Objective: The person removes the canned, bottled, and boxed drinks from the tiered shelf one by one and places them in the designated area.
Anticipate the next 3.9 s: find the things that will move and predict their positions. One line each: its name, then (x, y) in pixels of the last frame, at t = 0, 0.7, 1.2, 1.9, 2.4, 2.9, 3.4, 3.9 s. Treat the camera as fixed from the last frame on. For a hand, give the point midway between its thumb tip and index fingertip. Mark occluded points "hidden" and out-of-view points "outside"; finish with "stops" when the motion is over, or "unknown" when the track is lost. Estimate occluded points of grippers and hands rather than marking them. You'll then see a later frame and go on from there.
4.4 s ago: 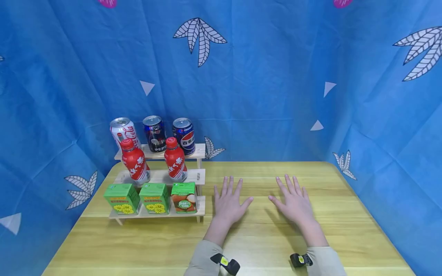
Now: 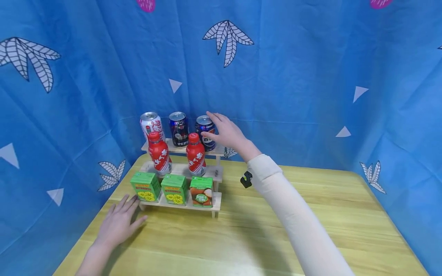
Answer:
blue Pepsi can with red and white logo: (206, 133) (207, 134) (212, 135) (230, 134) (250, 141) (271, 152) (289, 163) (302, 171)
right hand: (206, 123) (205, 124) (211, 125) (228, 125) (249, 132) (272, 143) (290, 155) (303, 163)

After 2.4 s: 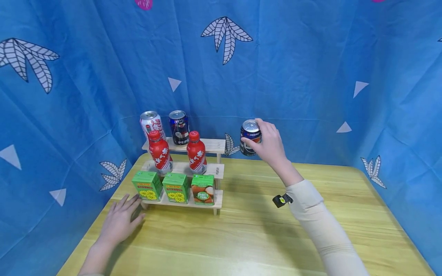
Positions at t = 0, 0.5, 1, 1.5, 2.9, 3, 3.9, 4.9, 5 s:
blue Pepsi can with red and white logo: (250, 138) (272, 148) (290, 159) (304, 167) (322, 175) (323, 175) (325, 177) stops
right hand: (249, 129) (272, 140) (290, 151) (303, 159) (323, 165) (324, 165) (328, 166) (324, 162) (322, 160)

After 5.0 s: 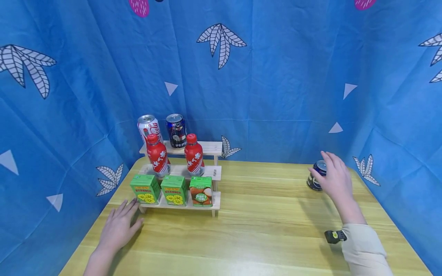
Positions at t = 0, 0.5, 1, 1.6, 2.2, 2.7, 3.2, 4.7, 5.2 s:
right hand: (316, 160) (293, 157) (264, 153) (239, 145) (221, 138) (204, 131) (191, 118) unknown

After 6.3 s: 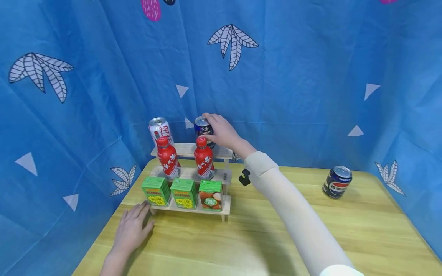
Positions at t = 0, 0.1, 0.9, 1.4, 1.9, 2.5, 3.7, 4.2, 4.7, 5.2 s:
dark blue and black Pepsi can: (204, 133) (207, 133) (229, 137) (245, 143) (253, 151) (264, 162) (283, 176) (289, 179) (297, 180) (300, 181)
right hand: (204, 126) (206, 126) (227, 129) (242, 134) (250, 143) (262, 154) (281, 167) (287, 170) (294, 172) (297, 172)

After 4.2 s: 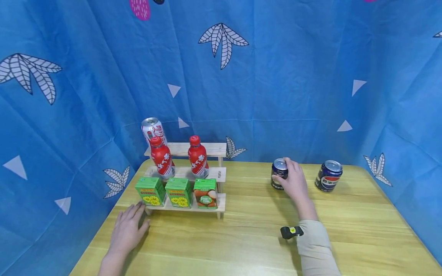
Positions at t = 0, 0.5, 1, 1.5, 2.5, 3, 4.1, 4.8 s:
dark blue and black Pepsi can: (279, 174) (287, 175) (290, 175) stops
right hand: (280, 166) (287, 168) (289, 168) (292, 166) (278, 159) (259, 152) (195, 136) (167, 129)

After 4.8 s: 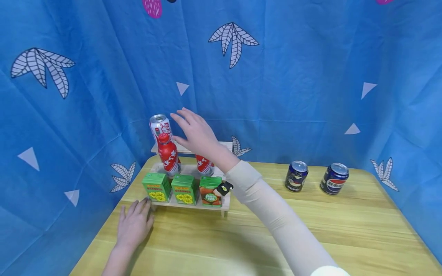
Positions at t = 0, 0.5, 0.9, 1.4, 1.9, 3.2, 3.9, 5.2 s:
silver Coca-Cola can: (162, 130) (162, 130) (162, 130) (162, 130) (160, 129) (165, 123) (181, 119) (236, 128)
right hand: (175, 126) (162, 118) (158, 115) (162, 119) (161, 123) (165, 117) (181, 112) (236, 120)

